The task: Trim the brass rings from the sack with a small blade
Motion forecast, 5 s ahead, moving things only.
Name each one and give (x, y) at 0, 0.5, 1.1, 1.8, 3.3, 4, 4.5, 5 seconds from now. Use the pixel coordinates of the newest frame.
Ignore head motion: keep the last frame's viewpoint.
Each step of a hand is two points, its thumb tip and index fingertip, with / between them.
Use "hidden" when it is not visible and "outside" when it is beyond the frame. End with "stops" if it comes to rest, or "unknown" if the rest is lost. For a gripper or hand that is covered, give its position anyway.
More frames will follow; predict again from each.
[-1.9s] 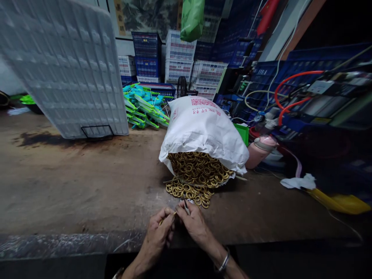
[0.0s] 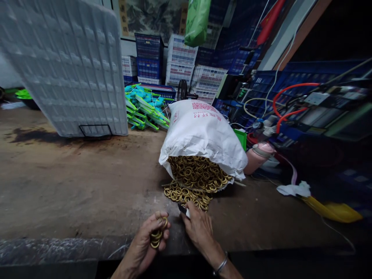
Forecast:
small blade with white-wrapped handle: (184, 210) (185, 208) (184, 216) (184, 217) (204, 211) (193, 214) (192, 210) hidden
bunch of brass rings: (156, 236) (156, 235) hidden hidden (161, 243) (161, 236) (161, 232) (161, 229)
brass ring: hidden hidden (174, 212) (172, 220) (170, 222) (168, 226) hidden hidden
brass ring: hidden hidden hidden hidden (194, 214) (187, 217) (181, 220) (175, 221)
left hand: (164, 219)/(166, 214) (162, 215)/(164, 217) (170, 215)/(171, 214) (173, 219)/(172, 227) (169, 221)/(169, 227) (167, 215)/(168, 219) (172, 215)/(169, 218) (176, 220)/(176, 229)
right hand: (186, 214)/(184, 209) (187, 210)/(186, 206) (177, 213)/(178, 216) (175, 213)/(178, 220) (205, 216)/(199, 209) (196, 218)/(193, 213) (183, 214)/(184, 215) unknown

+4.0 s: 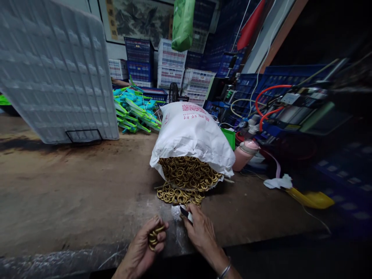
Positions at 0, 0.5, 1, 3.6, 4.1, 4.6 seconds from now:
small blade with white-wrapped handle: (186, 214) (184, 210) hidden (186, 201) (183, 201) (183, 209)
brass ring: (179, 218) (173, 221) (167, 222) hidden hidden hidden
brass ring: hidden hidden hidden hidden (181, 205) (174, 209)
left hand: (159, 217)/(160, 221) (164, 217)/(161, 220) (168, 221)/(168, 230) unknown
right hand: (189, 218)/(185, 213) (175, 215)/(176, 216) unknown

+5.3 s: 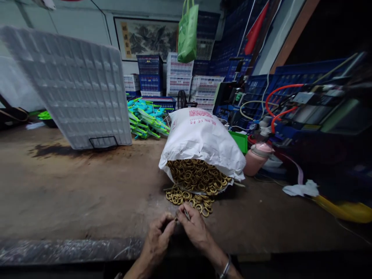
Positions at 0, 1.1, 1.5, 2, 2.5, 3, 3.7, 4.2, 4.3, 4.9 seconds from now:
small blade with white-wrapped handle: (187, 214) (181, 225) (180, 224) (189, 200) (187, 195) (189, 201) (189, 213) (188, 211) (186, 212) (189, 210)
brass ring: (176, 219) (174, 218) (173, 218) (171, 228) (167, 232) hidden hidden hidden hidden hidden
brass ring: hidden hidden hidden hidden hidden (184, 204) (180, 210) (178, 218) stops
left hand: (177, 222)/(176, 230) (175, 219)/(174, 228) (175, 220)/(174, 231) (173, 223)/(173, 225) (171, 215)/(171, 223) (180, 205)/(179, 201) (181, 212)/(179, 218) (180, 218)/(179, 227) stops
right hand: (177, 211)/(180, 219) (186, 230)/(176, 226) (188, 232)/(178, 225) (193, 203)/(190, 199) (192, 198)/(189, 196) (193, 203)/(190, 203) (182, 210)/(181, 216) (177, 211)/(180, 222) (177, 212)/(180, 222) (179, 211)/(180, 225)

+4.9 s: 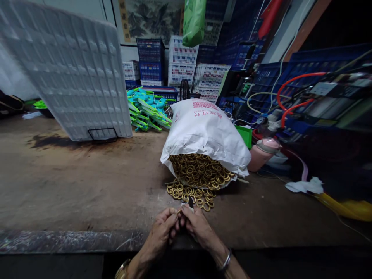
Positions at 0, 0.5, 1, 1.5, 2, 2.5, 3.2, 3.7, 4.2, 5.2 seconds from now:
small blade with white-wrapped handle: (191, 205) (187, 212) (189, 206) (187, 215) (184, 210) (187, 197) (187, 212) (185, 208) (183, 213) (185, 199)
brass ring: (179, 213) (177, 213) (179, 216) (179, 214) (180, 221) (171, 222) hidden hidden hidden hidden
brass ring: hidden hidden hidden hidden hidden (183, 203) (176, 210) (174, 213) (173, 210) (170, 214)
left hand: (179, 212)/(179, 221) (178, 213)/(177, 223) (178, 216)/(179, 223) (177, 215)/(177, 224) (179, 221)/(178, 230) (172, 218)/(174, 216) (176, 209)/(174, 217) (175, 211)/(174, 222) (171, 210)/(169, 218) (170, 212)/(171, 210)
right hand: (181, 205)/(182, 218) (178, 209)/(178, 216) (180, 209)/(181, 218) (183, 214)/(179, 218) (193, 219)/(185, 211) (190, 200)/(189, 196) (180, 209)/(179, 212) (176, 208)/(177, 215) (179, 213)/(174, 214) (189, 203)/(186, 197)

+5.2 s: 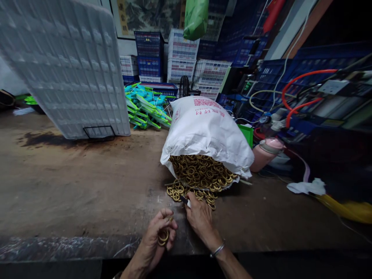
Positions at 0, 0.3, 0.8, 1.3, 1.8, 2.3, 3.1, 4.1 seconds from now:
small blade with white-wrapped handle: (186, 201) (187, 204) (190, 212) (191, 206) (197, 212) (197, 220) (192, 208) (195, 206)
brass ring: hidden (185, 208) (179, 209) (179, 212) (186, 218) (190, 220) hidden hidden
left hand: (171, 218)/(172, 215) (171, 214)/(169, 219) (180, 210)/(179, 213) (180, 212)/(178, 221) (188, 219)/(185, 227) (192, 221)/(188, 229) (184, 222)/(187, 234) (183, 220)/(183, 213)
right hand: (190, 205)/(186, 199) (192, 208)/(185, 200) (181, 209)/(180, 216) (182, 206)/(185, 218) (189, 210)/(191, 222) (195, 221)/(189, 222) (196, 212)/(190, 205) (186, 210)/(187, 214)

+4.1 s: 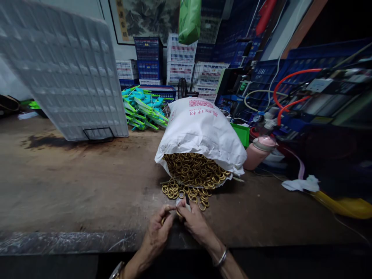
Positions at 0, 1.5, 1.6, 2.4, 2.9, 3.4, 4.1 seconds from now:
small blade with white-wrapped handle: (188, 202) (177, 218) (177, 219) (172, 195) (175, 197) (185, 197) (183, 200)
brass ring: (178, 212) (172, 213) (171, 213) (161, 219) hidden hidden hidden
left hand: (175, 214)/(176, 209) (172, 212)/(170, 221) (173, 213)/(170, 222) (162, 214)/(165, 218) (161, 210)/(161, 215) (172, 203)/(171, 211) (173, 210)/(175, 213)
right hand: (178, 206)/(179, 210) (182, 224)/(174, 219) (183, 227)/(173, 218) (175, 198)/(170, 189) (176, 198)/(173, 194) (175, 200)/(176, 202) (175, 198)/(178, 208)

